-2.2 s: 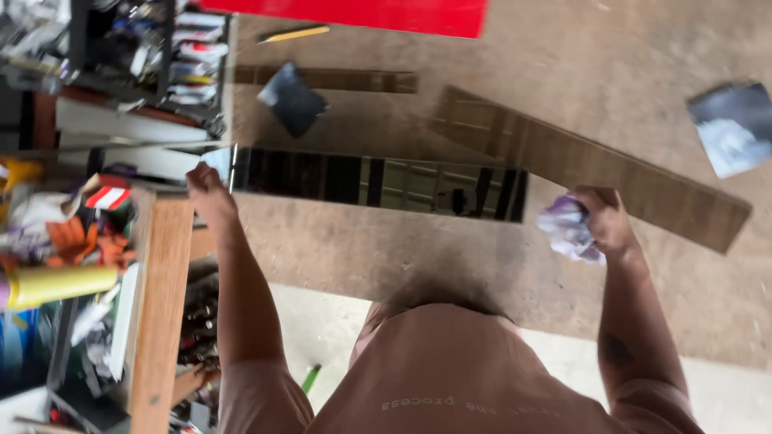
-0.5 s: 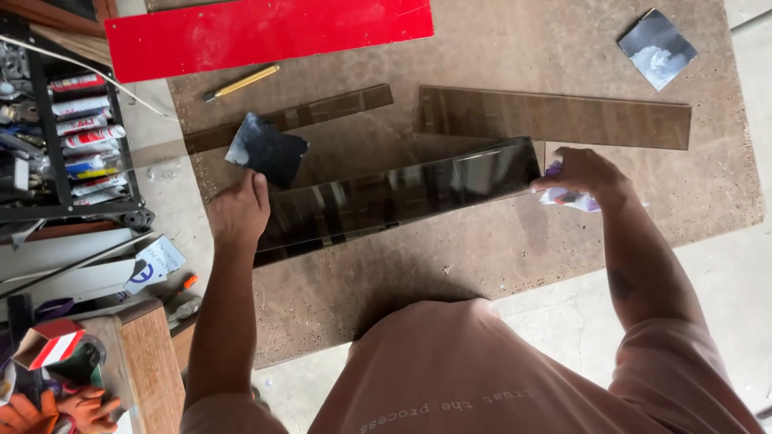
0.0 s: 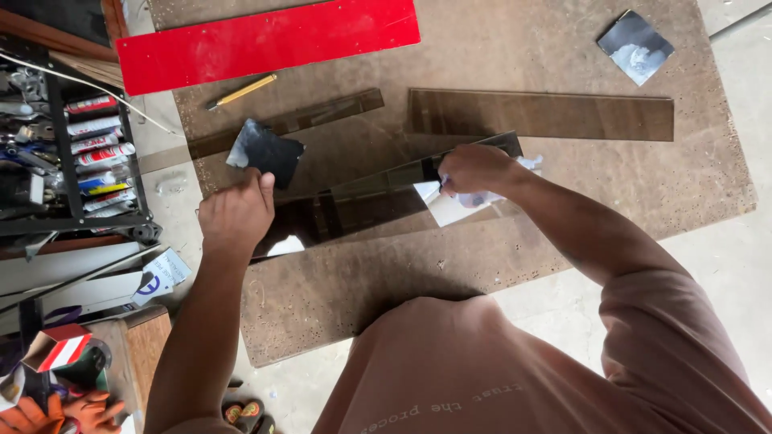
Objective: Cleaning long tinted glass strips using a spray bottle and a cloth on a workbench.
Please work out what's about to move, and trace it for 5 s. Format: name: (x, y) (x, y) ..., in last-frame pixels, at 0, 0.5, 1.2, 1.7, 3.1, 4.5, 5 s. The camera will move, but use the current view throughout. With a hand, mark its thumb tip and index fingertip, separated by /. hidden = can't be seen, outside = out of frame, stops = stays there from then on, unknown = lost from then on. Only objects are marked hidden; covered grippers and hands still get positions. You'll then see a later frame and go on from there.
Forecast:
crumpled white cloth: (485, 190) (558, 225) (541, 318) (491, 309) (478, 253) (570, 222) (525, 230)
long tinted glass strip: (388, 219) (453, 247) (463, 251) (458, 251) (478, 265) (436, 253) (463, 252)
left hand: (270, 177)/(255, 187) (388, 215)/(355, 210) (400, 218)/(365, 236) (364, 223)/(339, 204) (344, 270)/(361, 271) (331, 261)/(346, 265) (327, 268)/(339, 274)
right hand: (443, 196)/(451, 188) (519, 222)/(515, 211) (521, 281)/(500, 293) (481, 261)/(459, 254) (478, 270)/(474, 255) (549, 222)/(561, 202) (515, 238)/(513, 212)

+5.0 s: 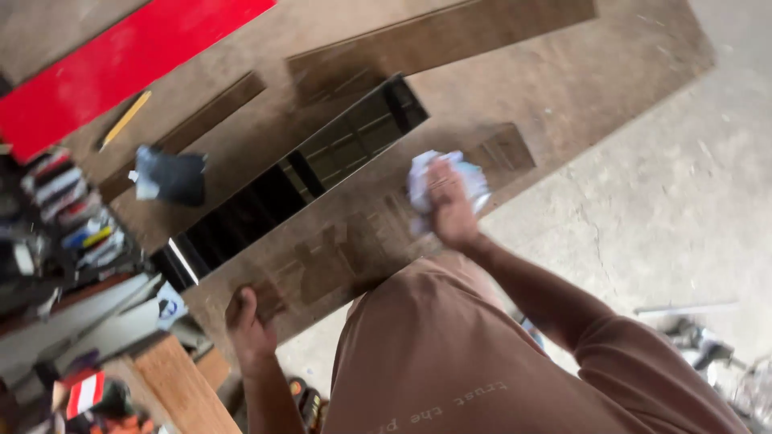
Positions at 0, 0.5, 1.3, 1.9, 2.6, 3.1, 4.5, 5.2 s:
crumpled white cloth: (446, 187) (341, 267) (343, 271) (342, 281) (415, 230) (432, 199) (313, 281) (309, 288)
long tinted glass strip: (386, 229) (376, 254) (359, 259) (359, 250) (391, 255) (404, 220) (399, 223) (388, 225)
left hand: (245, 290)/(264, 288) (210, 318)/(264, 285) (178, 350)/(241, 295) (189, 315)/(250, 279) (205, 330)/(272, 313) (283, 326)/(296, 279) (262, 309)/(302, 267) (244, 304)/(285, 266)
right hand: (439, 198)/(429, 171) (338, 294)/(302, 279) (353, 304)/(315, 284) (350, 299)/(312, 289) (417, 248)/(385, 237) (431, 211)/(407, 206) (322, 312)/(278, 303) (307, 314)/(265, 300)

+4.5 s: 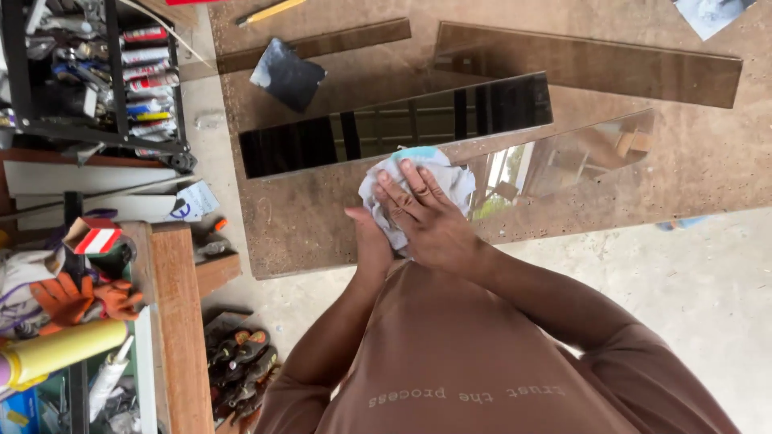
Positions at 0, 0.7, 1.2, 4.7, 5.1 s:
crumpled white cloth: (416, 190) (418, 191) (487, 200) (622, 115) (625, 118)
long tinted glass strip: (513, 176) (514, 167) (511, 160) (506, 169) (510, 167)
left hand: (350, 199)/(388, 187) (351, 179)/(383, 174) (342, 173)/(384, 164) (363, 202)/(390, 211) (366, 200)/(393, 211)
right hand: (407, 224)/(377, 195) (402, 215)/(375, 183) (473, 230)/(453, 205) (603, 110)/(614, 85) (598, 113)/(617, 84)

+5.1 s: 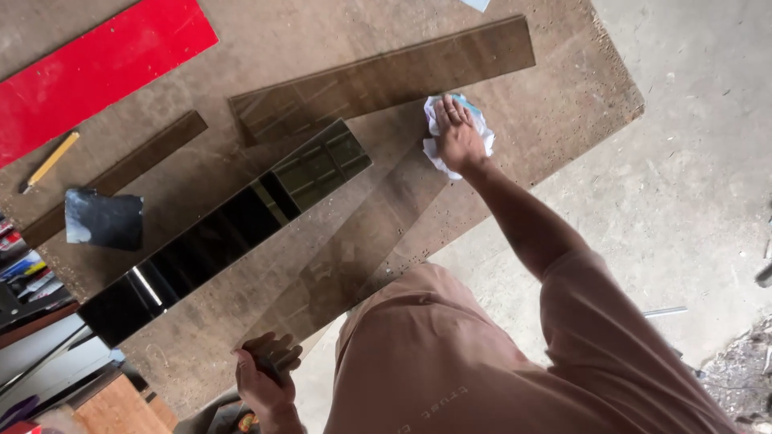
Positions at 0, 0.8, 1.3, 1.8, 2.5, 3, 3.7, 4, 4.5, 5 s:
crumpled white cloth: (457, 134) (428, 198) (442, 178) (346, 284) (309, 325) (381, 269) (309, 375) (470, 226) (421, 206) (421, 206)
long tinted glass strip: (368, 237) (367, 243) (372, 235) (366, 244) (358, 253) (359, 259) (321, 287) (309, 302) (396, 310) (407, 190)
left hand: (234, 353)/(274, 337) (233, 356)/(271, 340) (239, 352)/(271, 338) (240, 354)/(276, 340) (225, 353)/(264, 323) (223, 355)/(276, 337) (235, 339)/(258, 335) (212, 341)/(231, 335) outside/(326, 426) (204, 262)/(214, 229)
right hand: (433, 139)/(436, 105) (422, 193)/(414, 165) (438, 192)/(432, 164) (333, 312)/(312, 290) (282, 372)/(261, 354) (352, 292)/(342, 265) outside/(259, 406) (479, 230)/(469, 248) (530, 193)/(467, 193) (548, 137)/(544, 110)

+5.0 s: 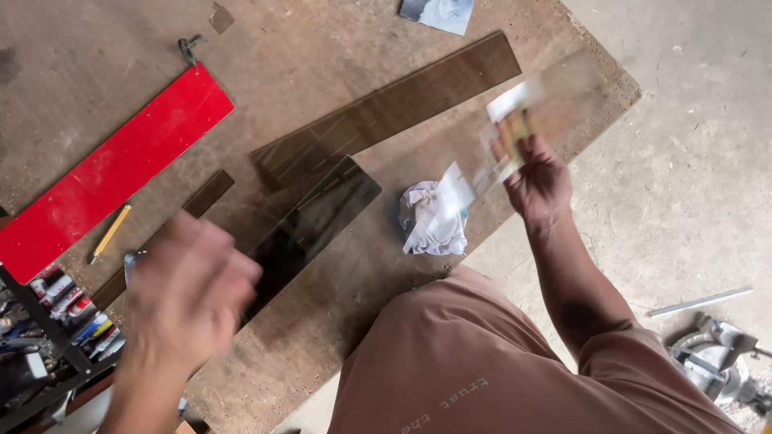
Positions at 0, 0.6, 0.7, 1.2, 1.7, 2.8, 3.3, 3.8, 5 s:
long tinted glass strip: (404, 205) (370, 109) (363, 111) (355, 103) (369, 110) (377, 104) (377, 102) (368, 103) (359, 133)
left hand: (237, 292)/(241, 262) (206, 173)/(227, 166) (212, 168)/(225, 165) (213, 131)/(215, 130) (228, 137)/(230, 138) (280, 186)/(291, 131) (285, 184)/(288, 132) (239, 149)/(230, 148) (152, 347)/(133, 342)
right hand: (534, 135)/(525, 112) (455, 89)/(459, 65) (441, 89)/(445, 67) (429, 91)/(430, 73) (458, 100)/(443, 117) (432, 115)/(390, 73) (425, 115)/(389, 74) (500, 20)/(505, 34) (381, 109)/(380, 90)

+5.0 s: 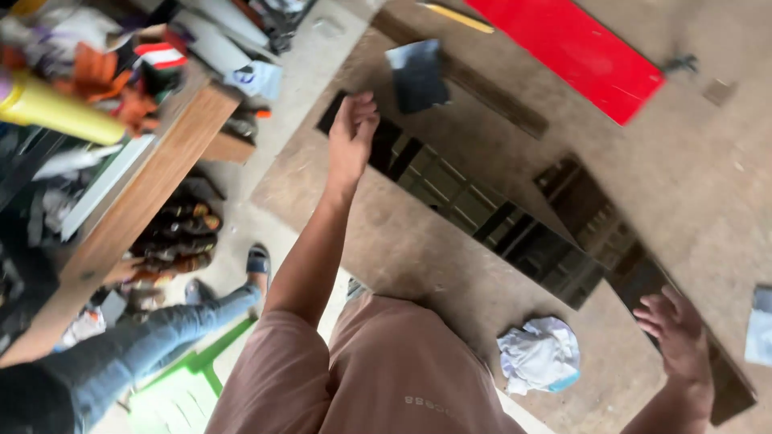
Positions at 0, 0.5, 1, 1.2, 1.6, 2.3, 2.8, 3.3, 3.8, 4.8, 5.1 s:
long tinted glass strip: (458, 199) (458, 199) (458, 199) (457, 203) (446, 202) (450, 197) (449, 198) (457, 198) (460, 213) (421, 275) (384, 276)
left hand: (373, 122)/(374, 100) (255, 190)/(251, 177) (262, 151)/(260, 137) (279, 126)/(278, 114) (335, 95)/(338, 88) (333, 91)/(334, 82) (287, 103)/(285, 93) (284, 139)/(282, 125) (368, 189)/(373, 194) (224, 154)/(300, 197) (226, 218)/(274, 213)

